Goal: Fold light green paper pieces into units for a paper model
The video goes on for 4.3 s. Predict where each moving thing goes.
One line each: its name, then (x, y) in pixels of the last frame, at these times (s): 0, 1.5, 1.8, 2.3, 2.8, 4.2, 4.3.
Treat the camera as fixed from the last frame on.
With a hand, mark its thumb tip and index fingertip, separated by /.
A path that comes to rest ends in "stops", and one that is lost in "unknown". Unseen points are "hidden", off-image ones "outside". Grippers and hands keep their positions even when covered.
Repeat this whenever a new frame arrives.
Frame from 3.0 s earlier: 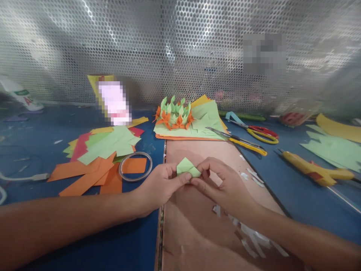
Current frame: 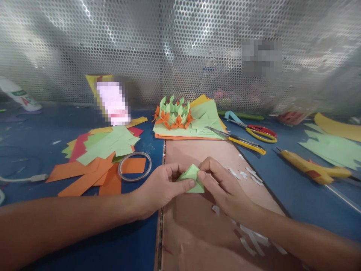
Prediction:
folded light green paper piece: (192, 178) (195, 181) (191, 179) (196, 177) (194, 173) (187, 173) (188, 173)
left hand: (199, 183)/(198, 178) (198, 179)/(195, 181) (197, 178)/(193, 174) (191, 167)/(192, 175) (197, 176)/(189, 179) (192, 170)/(198, 171) (194, 172)/(198, 173)
right hand: (200, 171)/(203, 181) (199, 172)/(203, 188) (195, 172)/(194, 180) (199, 170)/(197, 176) (197, 172)/(201, 179) (199, 170)/(199, 174) (199, 170)/(200, 174)

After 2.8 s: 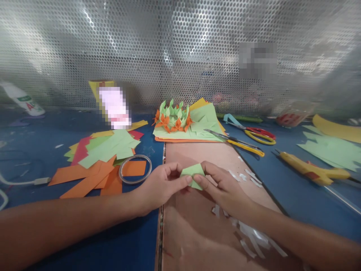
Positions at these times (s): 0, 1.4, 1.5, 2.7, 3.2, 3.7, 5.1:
left hand: (196, 177)/(188, 181) (191, 172)/(197, 173) (193, 174)/(197, 175) (195, 178)/(193, 179) (193, 176)/(192, 177) (195, 181)/(194, 181) (189, 169)/(198, 176)
right hand: (196, 174)/(200, 181) (198, 173)/(198, 176) (198, 172)/(199, 176) (199, 176)/(202, 177) (199, 175)/(203, 172) (199, 179)/(197, 173) (195, 182)/(192, 175)

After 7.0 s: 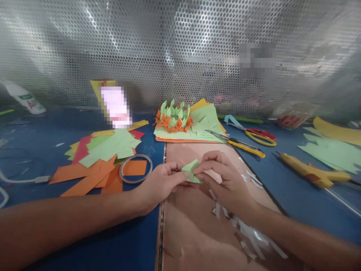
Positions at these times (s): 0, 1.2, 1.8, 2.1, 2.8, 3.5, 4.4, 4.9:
folded light green paper piece: (191, 172) (187, 168) (191, 171) (194, 173) (193, 172) (196, 182) (202, 172) (190, 171)
left hand: (196, 173)/(196, 173) (193, 170)/(201, 171) (196, 176)/(204, 177) (199, 176)/(207, 178) (199, 177)/(202, 181) (197, 185)/(195, 174) (191, 176)/(193, 175) (194, 174)/(194, 168)
right hand: (200, 172)/(196, 174) (196, 176)/(192, 175) (198, 175)/(197, 177) (201, 178)/(202, 182) (199, 176)/(202, 168) (198, 186)/(198, 168) (201, 170)/(206, 161) (203, 178)/(204, 169)

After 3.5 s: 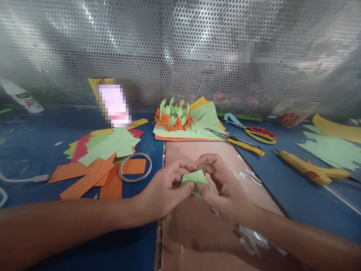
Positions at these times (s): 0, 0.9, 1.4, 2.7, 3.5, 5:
folded light green paper piece: (195, 180) (201, 169) (189, 169) (188, 173) (187, 176) (186, 178)
left hand: (196, 183)/(194, 172) (190, 174)/(192, 173) (193, 172)/(193, 166) (193, 173)/(194, 166) (194, 175)/(193, 171) (191, 176)/(189, 167)
right hand: (197, 184)/(197, 166) (200, 168)/(206, 158) (202, 176)/(203, 167) (202, 173)/(202, 168) (200, 176)/(205, 169) (194, 174)/(189, 171)

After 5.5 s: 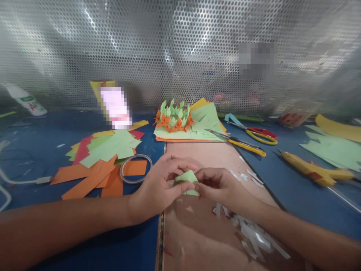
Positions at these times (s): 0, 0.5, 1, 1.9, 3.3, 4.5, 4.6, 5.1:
folded light green paper piece: (188, 182) (190, 182) (195, 169) (198, 172) (196, 176) (198, 178) stops
left hand: (193, 184)/(197, 169) (182, 175)/(201, 173) (192, 180)/(192, 160) (185, 177)/(198, 173) (192, 171)/(186, 172) (192, 174)/(183, 170) (192, 175)/(183, 170) (193, 173)/(183, 167)
right hand: (192, 187)/(194, 193) (193, 183)/(192, 185) (197, 173)/(194, 176) (196, 174)/(195, 174) (193, 179)/(199, 180) (195, 174)/(201, 181) stops

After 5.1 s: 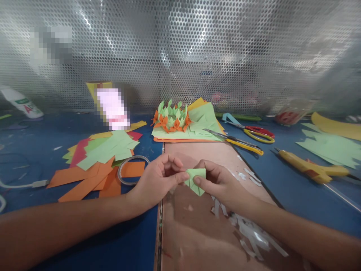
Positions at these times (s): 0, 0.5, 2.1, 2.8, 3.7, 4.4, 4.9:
folded light green paper piece: (196, 181) (194, 179) (186, 173) (185, 174) (188, 175) (187, 172) (185, 171)
left hand: (190, 174)/(180, 168) (189, 171)/(178, 169) (187, 167)/(187, 168) unknown
right hand: (193, 177)/(199, 181) (191, 176)/(197, 181) (197, 179)/(198, 169) (195, 181)/(191, 179) (196, 178)/(195, 182) (192, 177)/(199, 175) (193, 175)/(198, 175)

